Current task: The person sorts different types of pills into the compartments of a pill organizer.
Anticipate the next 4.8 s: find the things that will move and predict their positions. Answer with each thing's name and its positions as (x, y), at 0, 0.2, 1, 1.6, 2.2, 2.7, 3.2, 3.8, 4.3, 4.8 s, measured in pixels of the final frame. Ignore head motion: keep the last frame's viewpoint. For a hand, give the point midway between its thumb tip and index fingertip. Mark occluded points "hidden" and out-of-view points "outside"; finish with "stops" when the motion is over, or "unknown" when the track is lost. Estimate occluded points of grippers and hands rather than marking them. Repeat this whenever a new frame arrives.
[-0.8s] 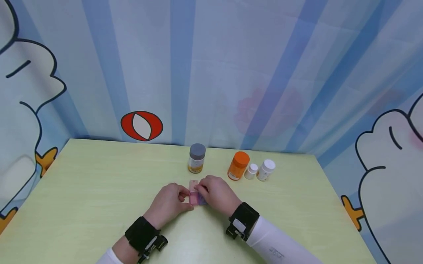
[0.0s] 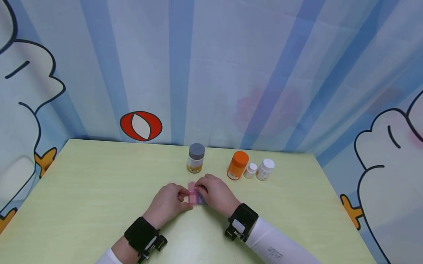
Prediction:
gray pill bottle with yellow and white label: (195, 162) (195, 162) (194, 163) (211, 186) (208, 224) stops
gray bottle cap with orange inside: (197, 150) (197, 150) (197, 151) (215, 175) (212, 214) stops
left hand: (192, 195) (192, 196) (192, 196) (189, 197) (190, 204) (213, 216) stops
right hand: (197, 185) (199, 182) (197, 153) (212, 176) (209, 213) (207, 209) stops

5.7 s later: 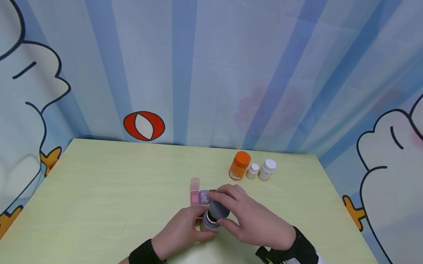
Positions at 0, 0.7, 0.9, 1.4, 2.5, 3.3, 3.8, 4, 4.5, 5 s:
multicolored pill organizer: (204, 197) (204, 197) (204, 197) (204, 197) (197, 199) (195, 192) stops
gray pill bottle with yellow and white label: (211, 223) (211, 223) (212, 223) (211, 224) (211, 190) (206, 190) stops
gray bottle cap with orange inside: (219, 208) (248, 215) stops
left hand: (216, 217) (217, 219) (216, 219) (195, 190) (195, 194) stops
right hand: (215, 203) (243, 208) (239, 208) (210, 221) (215, 186) (207, 186) (207, 187) (207, 189) (205, 188) (205, 185)

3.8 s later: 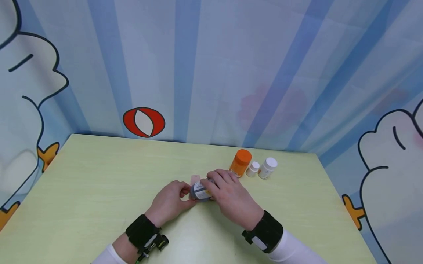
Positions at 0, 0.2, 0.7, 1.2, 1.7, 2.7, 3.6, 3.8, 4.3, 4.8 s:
multicolored pill organizer: (196, 191) (196, 191) (195, 191) (195, 191) (196, 190) (203, 195) (208, 194) stops
gray pill bottle with yellow and white label: (206, 189) (206, 189) (205, 188) (205, 188) (205, 188) (221, 192) (213, 223) stops
gray bottle cap with orange inside: (250, 214) (250, 214) (250, 214) (250, 214) (250, 214) (250, 214) (250, 214) (250, 214) (242, 213) (223, 214)
left hand: (195, 192) (195, 192) (195, 192) (195, 192) (195, 192) (194, 192) (198, 196) (210, 211) (217, 219) (217, 219)
right hand: (207, 185) (207, 187) (206, 186) (206, 183) (206, 185) (220, 191) (225, 211) (241, 204) (236, 207) (220, 209)

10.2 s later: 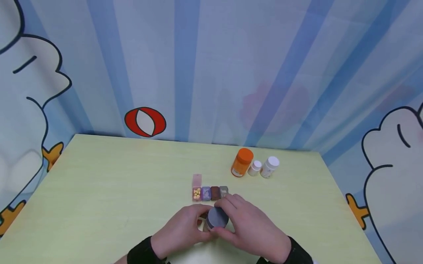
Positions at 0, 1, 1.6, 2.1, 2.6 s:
multicolored pill organizer: (209, 193) (209, 193) (209, 193) (202, 192) (198, 193)
gray pill bottle with yellow and white label: (213, 224) (217, 165) stops
gray bottle cap with orange inside: (218, 217) (220, 154) stops
left hand: (218, 218) (204, 203) (194, 192) stops
right hand: (213, 213) (217, 152) (210, 175) (202, 179) (200, 187)

